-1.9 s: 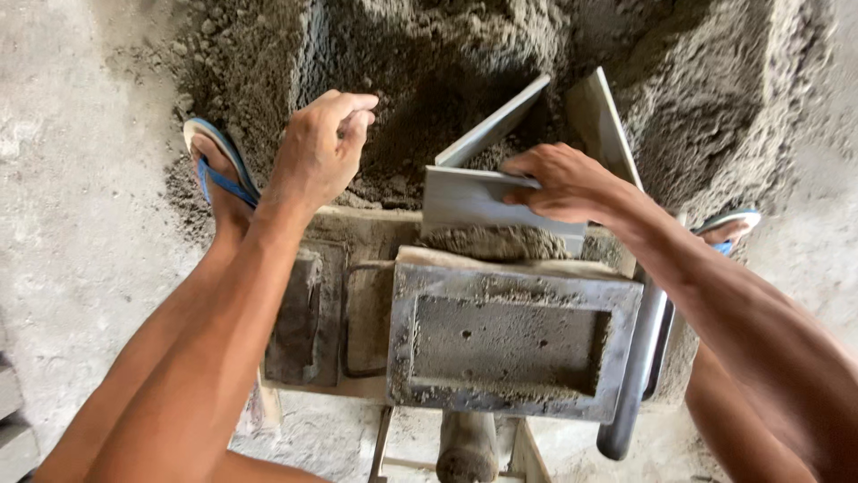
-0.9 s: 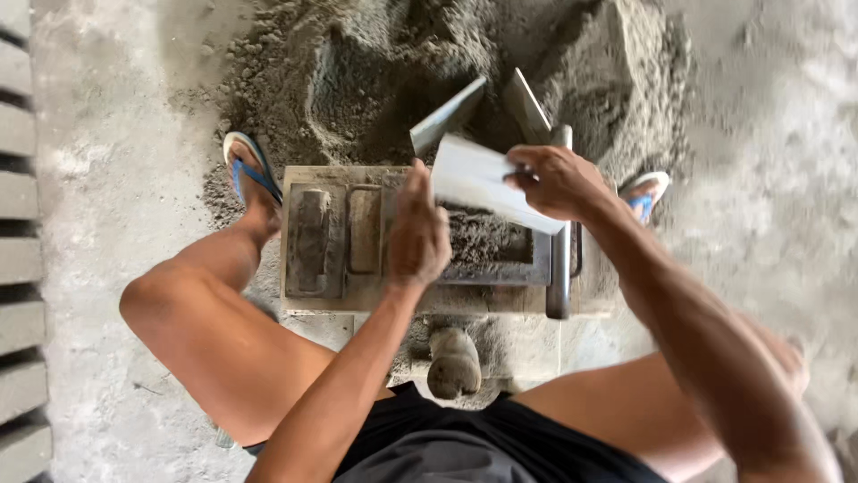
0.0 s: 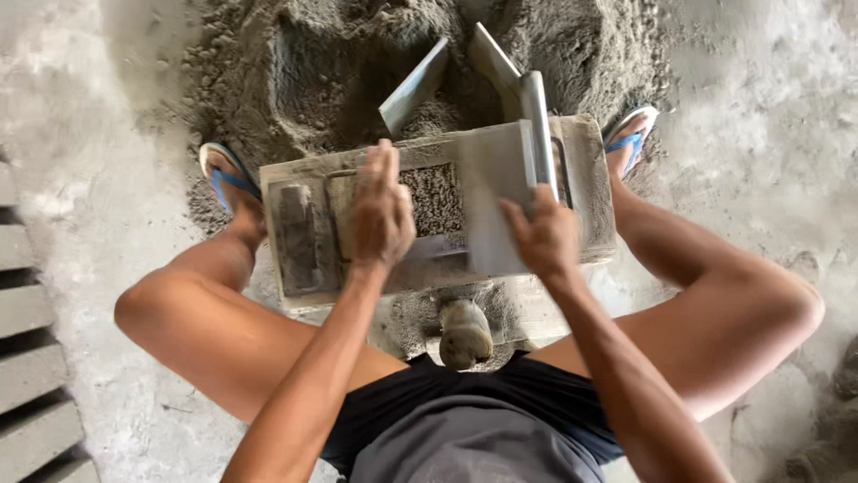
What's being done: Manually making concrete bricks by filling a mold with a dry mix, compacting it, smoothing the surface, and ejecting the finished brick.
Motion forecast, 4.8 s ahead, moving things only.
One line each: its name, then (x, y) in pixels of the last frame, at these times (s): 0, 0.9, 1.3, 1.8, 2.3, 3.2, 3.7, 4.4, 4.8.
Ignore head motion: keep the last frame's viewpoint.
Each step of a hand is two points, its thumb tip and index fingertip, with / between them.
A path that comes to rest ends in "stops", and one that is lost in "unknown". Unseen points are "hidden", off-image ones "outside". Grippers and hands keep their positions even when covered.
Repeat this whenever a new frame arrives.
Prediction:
flat rectangular metal scraper: (499, 196) outside (674, 349) (718, 345) outside (582, 145) (449, 209) (541, 133) (511, 183)
left hand: (403, 195)/(393, 156) (762, 201)/(751, 196) (776, 309)/(772, 308) (797, 269)/(791, 257) (678, 198)/(689, 178) (315, 200)/(329, 160) (350, 193)/(357, 158) (377, 189)/(382, 154) (376, 191)/(379, 157)
right hand: (499, 213)/(520, 212) outside (664, 354)/(659, 361) (710, 345)/(700, 354) outside (557, 183)/(581, 156) (452, 215)/(510, 168) (545, 150)/(559, 134) (524, 185)/(556, 177)

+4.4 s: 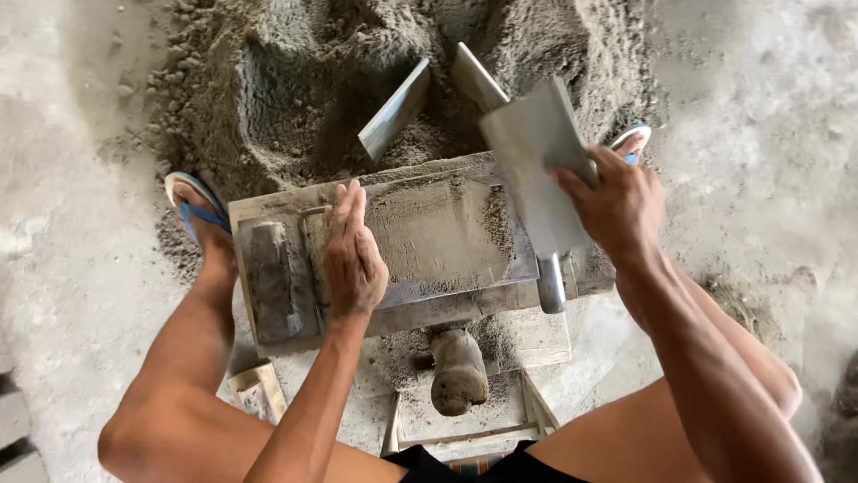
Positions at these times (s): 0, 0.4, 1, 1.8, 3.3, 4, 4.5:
flat rectangular metal scraper: (542, 166) (509, 220) (555, 161) (506, 224) (826, 380) (755, 314) (702, 331)
left hand: (362, 235)/(366, 194) (361, 236)/(363, 196) (364, 237)/(368, 198) (373, 241)/(365, 202) (852, 337)/(827, 318) (760, 272)/(730, 258) (759, 274)/(729, 262)
right hand: (546, 185)/(561, 167) (524, 223)/(559, 214) (560, 175)/(590, 172) (516, 245)/(534, 218) (796, 407)/(812, 401) (741, 341)/(745, 323) (705, 345)/(694, 323)

